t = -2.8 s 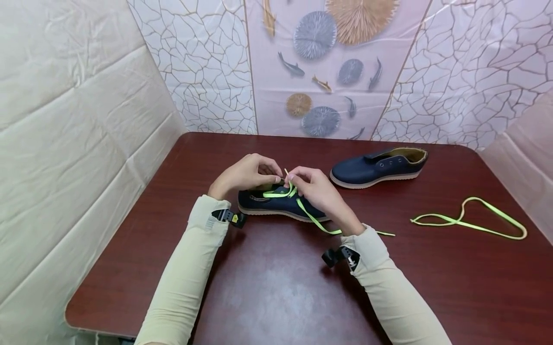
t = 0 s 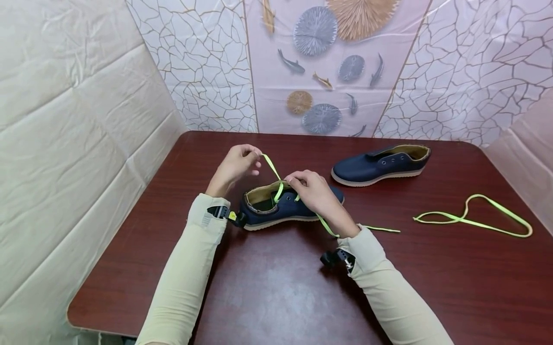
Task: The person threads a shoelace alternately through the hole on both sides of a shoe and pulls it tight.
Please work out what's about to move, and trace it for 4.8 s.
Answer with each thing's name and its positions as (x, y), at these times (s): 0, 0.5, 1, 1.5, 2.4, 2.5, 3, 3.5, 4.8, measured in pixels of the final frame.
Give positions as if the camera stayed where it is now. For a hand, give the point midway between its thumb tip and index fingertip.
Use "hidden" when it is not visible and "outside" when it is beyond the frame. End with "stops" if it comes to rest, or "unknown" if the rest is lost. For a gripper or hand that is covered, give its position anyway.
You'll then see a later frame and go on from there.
neon green shoelace: (279, 185) (275, 174) (272, 173) (277, 178) (276, 183) (276, 183) (275, 184) (293, 192) (317, 211)
left hand: (266, 155) (249, 136) (238, 129) (243, 127) (242, 146) (239, 147) (226, 143) (256, 158) (304, 200)
right hand: (291, 180) (289, 181) (291, 182) (292, 180) (292, 187) (292, 187) (293, 189) (301, 184) (331, 221)

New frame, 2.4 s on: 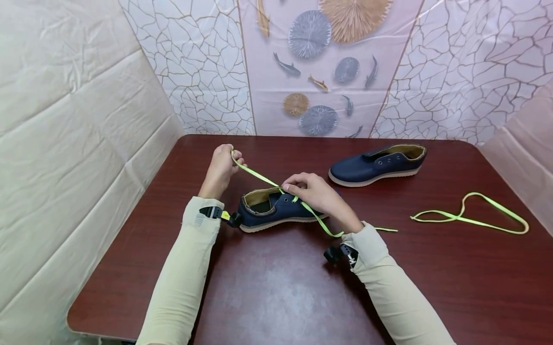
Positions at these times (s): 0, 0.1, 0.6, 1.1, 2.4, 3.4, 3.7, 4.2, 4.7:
neon green shoelace: (273, 184) (273, 184) (272, 186) (291, 193) (314, 211) (313, 201) (312, 196) (317, 185) (306, 182)
left hand: (239, 148) (236, 149) (223, 145) (254, 160) (301, 201) (308, 214) (308, 206) (307, 194) (304, 193)
right hand: (289, 188) (289, 188) (290, 190) (298, 185) (328, 221) (324, 206) (320, 197) (318, 185) (318, 182)

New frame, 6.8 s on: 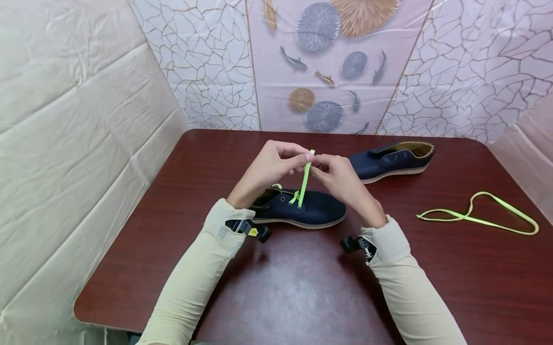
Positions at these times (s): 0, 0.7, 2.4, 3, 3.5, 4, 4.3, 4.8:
neon green shoelace: (306, 176) (303, 174) (322, 188) (321, 193) (321, 194) (318, 193) stops
left hand: (318, 159) (312, 156) (317, 170) (290, 191) stops
right hand: (311, 168) (308, 156) (301, 180) (299, 181) (298, 182) (298, 189) stops

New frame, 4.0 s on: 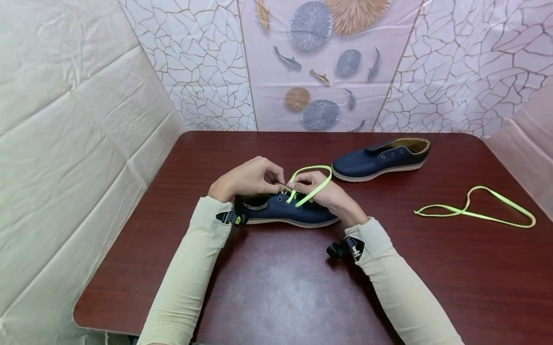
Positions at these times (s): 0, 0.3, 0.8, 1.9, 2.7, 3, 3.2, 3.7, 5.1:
neon green shoelace: (314, 192) (313, 191) (312, 191) (311, 190) (300, 193) (291, 191) (290, 190) (283, 187) (276, 167)
left hand: (287, 190) (289, 190) (289, 189) (292, 196) (293, 178) (288, 169) (286, 164) (275, 145) (272, 126)
right hand: (294, 188) (293, 189) (295, 189) (296, 189) (294, 183) (293, 182) (293, 182) (294, 182) (281, 177)

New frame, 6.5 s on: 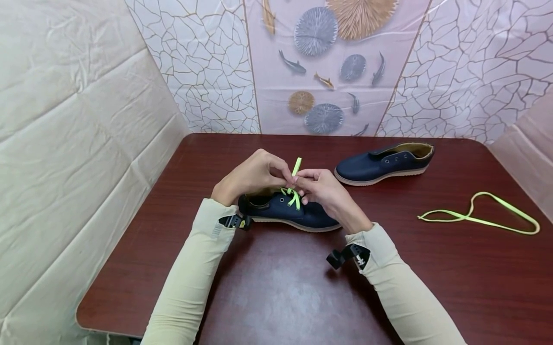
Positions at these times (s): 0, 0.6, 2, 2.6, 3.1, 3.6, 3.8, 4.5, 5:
neon green shoelace: (295, 180) (295, 183) (287, 189) (289, 190) (287, 191) (289, 191) (288, 191) (284, 193) (282, 192)
left hand: (296, 184) (295, 188) (283, 202) (284, 203) (285, 201) (290, 205) (292, 203) (281, 176) (278, 171)
right hand: (297, 179) (295, 183) (290, 193) (290, 194) (290, 197) (290, 195) (292, 193) (294, 187) (293, 192)

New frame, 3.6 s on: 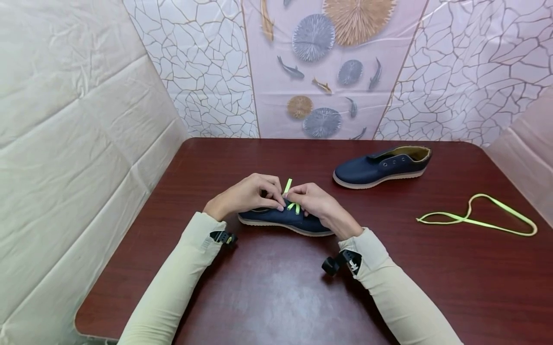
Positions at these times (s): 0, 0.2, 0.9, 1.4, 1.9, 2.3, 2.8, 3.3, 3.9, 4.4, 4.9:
navy blue shoe: (289, 217) (288, 217) (289, 215) (289, 215) (289, 214) (290, 215) (289, 214) (294, 208) stops
neon green shoelace: (288, 194) (287, 194) (283, 196) (281, 195) (279, 194) (276, 194) (281, 202) stops
left hand: (289, 208) (291, 205) (280, 179) (277, 174) (274, 169) (262, 159) (266, 181) (261, 212) (246, 218) (254, 201) (264, 202)
right hand: (290, 198) (291, 196) (293, 190) (292, 195) (290, 194) (289, 204) (296, 208) (304, 203) (304, 202) (304, 202) (321, 202)

